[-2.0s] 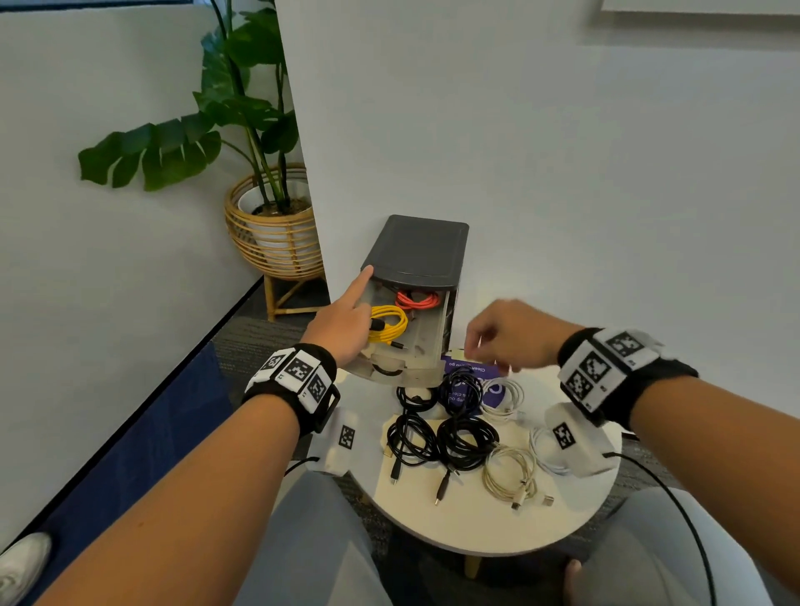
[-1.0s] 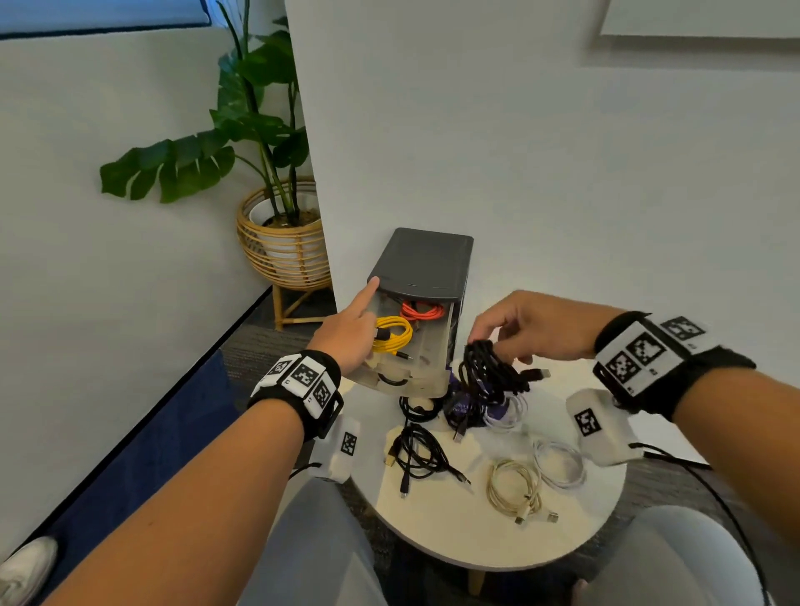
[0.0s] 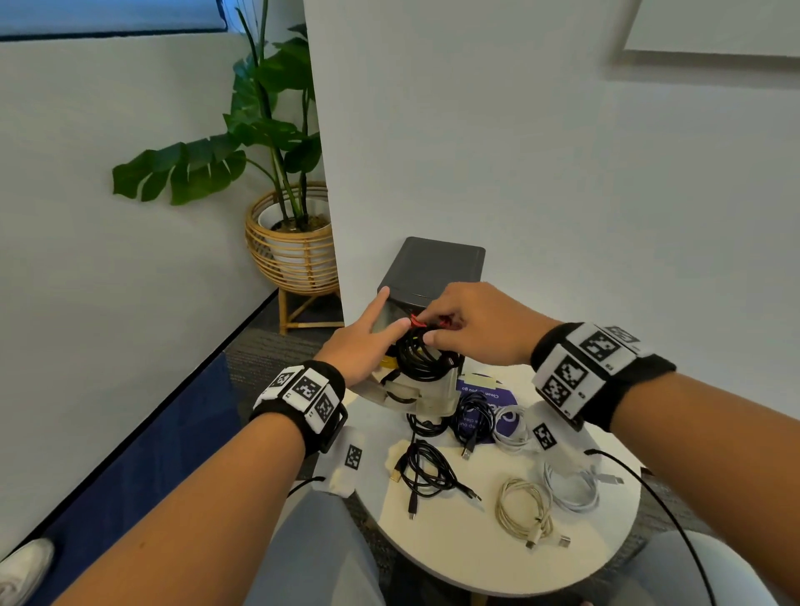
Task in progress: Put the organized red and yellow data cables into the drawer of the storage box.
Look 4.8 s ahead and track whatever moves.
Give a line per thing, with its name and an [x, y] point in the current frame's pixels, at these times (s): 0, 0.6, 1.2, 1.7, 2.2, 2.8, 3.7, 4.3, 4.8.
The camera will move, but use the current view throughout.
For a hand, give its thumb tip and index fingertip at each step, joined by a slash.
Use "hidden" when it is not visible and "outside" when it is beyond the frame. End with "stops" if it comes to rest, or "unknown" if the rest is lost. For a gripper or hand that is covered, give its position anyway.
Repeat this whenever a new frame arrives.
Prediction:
thick black coiled cable: [424, 356] [422, 371] [420, 366] [419, 361] [420, 358] [416, 367] [416, 337] [420, 315] hidden
clear plastic drawer: [419, 377] [419, 377] [419, 377] [419, 377] [419, 377] [419, 377] [418, 344] [423, 325] [427, 318]
left hand: [406, 317]/[386, 283] [385, 344]/[389, 281] [407, 321]/[389, 279] [387, 339]/[386, 281] [394, 320]/[387, 279] [419, 324]/[386, 276] [411, 316]/[388, 275] [401, 307]/[392, 278] [397, 310]/[395, 275]
right hand: [424, 333]/[415, 322] [431, 369]/[414, 347] [443, 352]/[419, 329] [425, 349]/[414, 330] [432, 362]/[417, 328] [436, 372]/[403, 335] [430, 368]/[433, 326] [430, 334]/[438, 328] [448, 320]/[456, 322]

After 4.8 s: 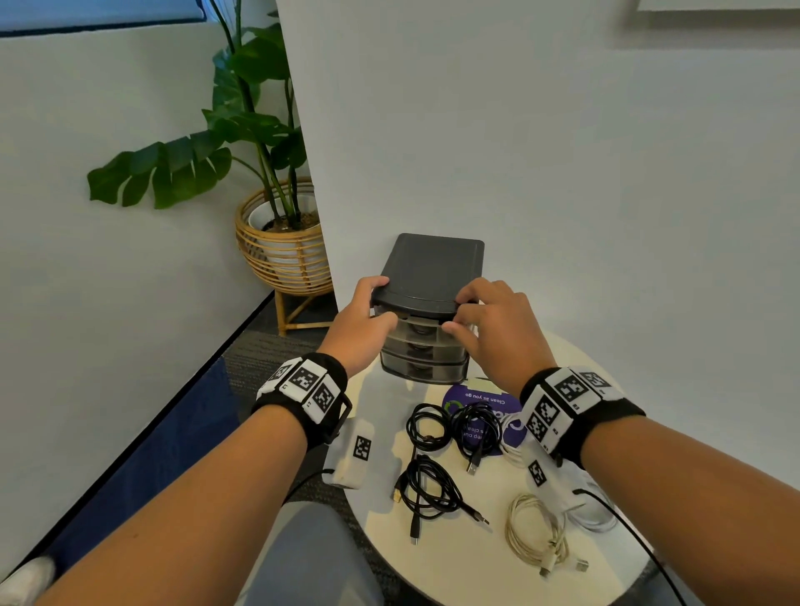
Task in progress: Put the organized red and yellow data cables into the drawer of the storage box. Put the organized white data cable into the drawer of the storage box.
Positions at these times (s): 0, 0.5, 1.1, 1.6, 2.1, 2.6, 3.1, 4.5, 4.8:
black coiled cable with silver plug: [478, 430] [478, 430] [478, 430] [478, 430] [478, 430] [478, 430] [478, 430] [495, 425] [495, 361]
clear plastic drawer: [424, 351] [424, 351] [424, 351] [424, 351] [426, 349] [418, 357] [414, 380] [413, 391] [413, 391]
left hand: [390, 317]/[387, 277] [402, 314]/[391, 276] [411, 319]/[393, 280] [407, 346]/[409, 347] [412, 354]/[419, 350] [409, 365]/[391, 359] [369, 373]/[348, 360] [372, 347]/[366, 295] [365, 349]/[365, 297]
right hand: [447, 325]/[456, 327] [450, 319]/[450, 294] [453, 325]/[450, 308] [471, 341]/[450, 285] [470, 338]/[447, 289] [471, 334]/[449, 288] [476, 334]/[456, 306] [500, 403]/[507, 407] [510, 350]/[514, 360]

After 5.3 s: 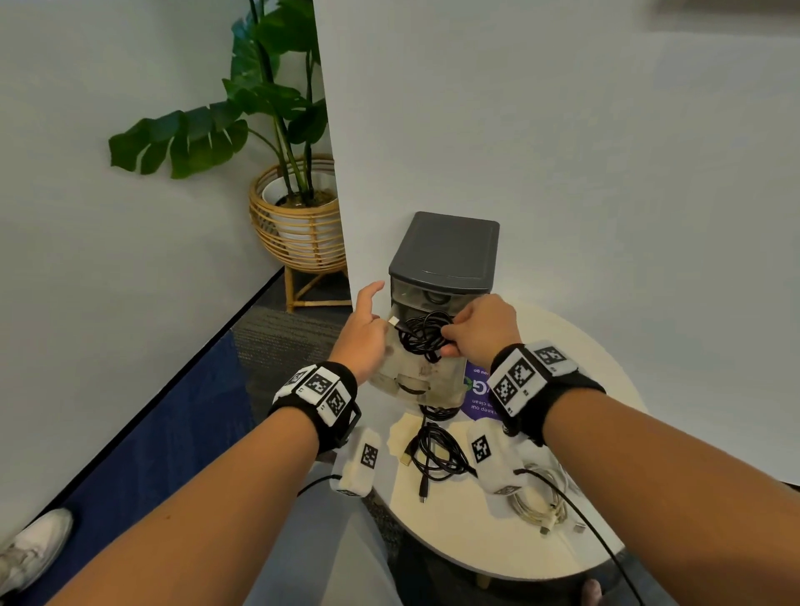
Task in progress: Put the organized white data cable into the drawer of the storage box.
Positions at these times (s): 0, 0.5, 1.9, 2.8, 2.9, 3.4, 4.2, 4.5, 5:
black coiled cable with silver plug: [425, 335] [420, 340] [413, 316] [435, 321] stops
small black coiled cable: [439, 410] [439, 410] [439, 410] [439, 410] [439, 410] [452, 410] [489, 375] [526, 346] [472, 309]
left hand: [377, 321]/[384, 279] [403, 325]/[397, 287] [400, 301]/[396, 249] [398, 302]/[407, 249] [398, 303]/[406, 248] [401, 307]/[404, 251] [399, 325]/[409, 252] [400, 325]/[407, 252] [399, 314]/[407, 251]
right hand: [443, 333]/[450, 334] [431, 352]/[418, 335] [425, 343]/[413, 316] [449, 318]/[457, 332] [473, 336]/[487, 352] [490, 412]/[456, 401] [490, 367]/[505, 360] [535, 333]/[541, 336] [487, 298]/[485, 300]

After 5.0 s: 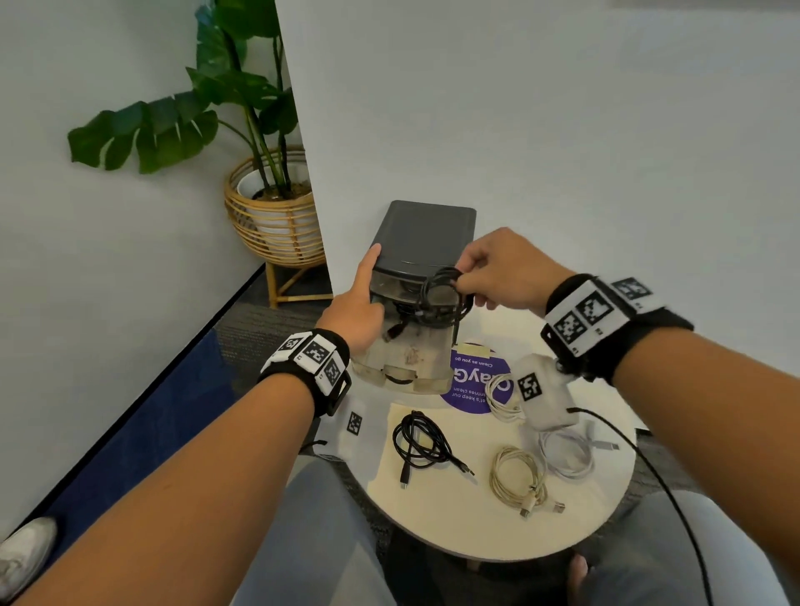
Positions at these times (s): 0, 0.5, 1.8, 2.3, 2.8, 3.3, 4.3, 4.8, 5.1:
small black coiled cable: [444, 297] [419, 325] [422, 334] [422, 334] [422, 334] hidden hidden hidden hidden
loosely coiled black cable: [421, 441] [421, 441] [421, 441] [419, 440] [413, 452] [407, 327] [390, 343] [400, 334] [396, 326]
left hand: [374, 306]/[379, 241] [374, 305]/[377, 241] [374, 302]/[375, 241] [369, 307]/[359, 240] [365, 308]/[371, 246] [369, 310]/[379, 247] [380, 324]/[372, 248] [382, 321]/[370, 247] [387, 310]/[370, 246]
right hand: [460, 286]/[458, 288] [418, 332]/[410, 310] [447, 360]/[470, 383] [428, 421]/[410, 403] [414, 433]/[431, 427] [422, 307]/[431, 320] [403, 355]/[381, 334] [421, 376]/[409, 349] [421, 358]/[404, 326]

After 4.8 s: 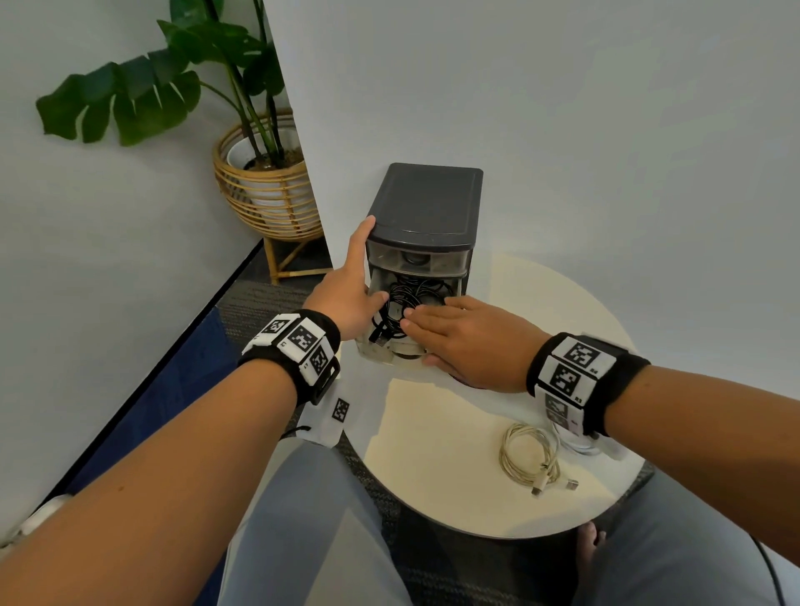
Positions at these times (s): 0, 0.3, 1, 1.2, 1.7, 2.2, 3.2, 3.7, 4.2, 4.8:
clear plastic drawer: [408, 326] [407, 311] [415, 291] [417, 288] [421, 285] [421, 286] [414, 285] stops
clear plastic drawer: hidden hidden [422, 310] [422, 310] [422, 310] [422, 310] [416, 310] [417, 326] [415, 340] [411, 349]
left hand: [383, 296]/[367, 216] [388, 284]/[367, 215] [401, 291]/[373, 217] [405, 295]/[375, 217] [401, 284]/[372, 218] [404, 280]/[368, 217] [407, 340]/[417, 315] [390, 305]/[387, 311] [380, 346]/[373, 315] [371, 353]/[368, 320]
right hand: [426, 354]/[413, 325] [426, 335]/[407, 301] [436, 295]/[447, 220] [442, 290]/[447, 219] [448, 285]/[446, 221] [449, 283]/[443, 216] [456, 272]/[440, 216] stops

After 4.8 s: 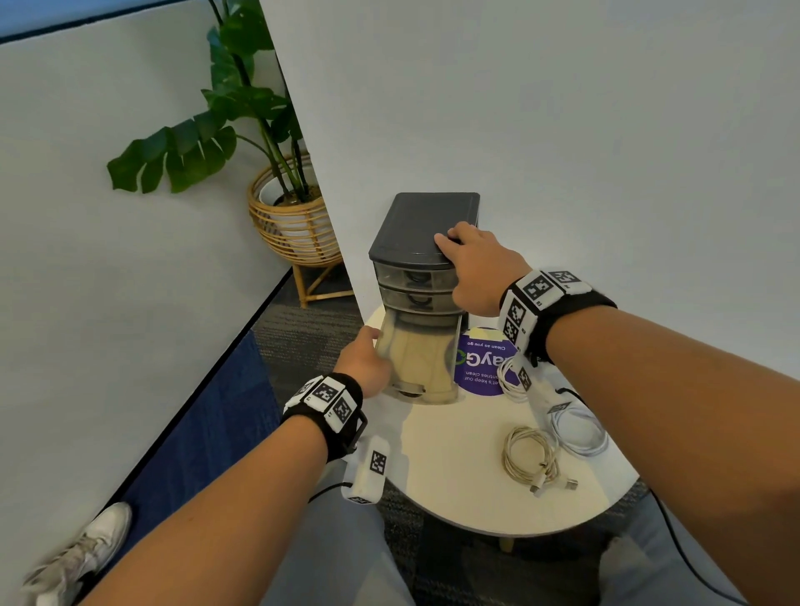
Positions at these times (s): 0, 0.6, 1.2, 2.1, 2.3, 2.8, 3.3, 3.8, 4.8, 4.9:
small white coiled cable: [514, 376] [514, 376] [509, 371] [419, 330] [421, 332] [409, 332] [416, 320] [424, 322] [438, 325] [438, 325]
white coiled cable: [579, 429] [579, 429] [579, 429] [579, 429] [579, 429] [579, 429] [579, 429] [579, 429] [575, 421] [565, 415]
left hand: [384, 363]/[381, 334] [385, 257]/[393, 230] [388, 273]/[398, 231] [407, 321]/[407, 330] [409, 324]/[411, 332] [382, 333]/[388, 310] [377, 330]/[382, 294] [383, 332]/[373, 270] stops
right hand: [457, 288]/[441, 236] [473, 267]/[457, 238] [511, 352]/[512, 343] [432, 342]/[425, 325] [432, 347]/[428, 343] [418, 355]/[406, 331] [422, 342]/[418, 329] [431, 346]/[432, 345] [572, 405]/[564, 399] [565, 396]/[559, 393]

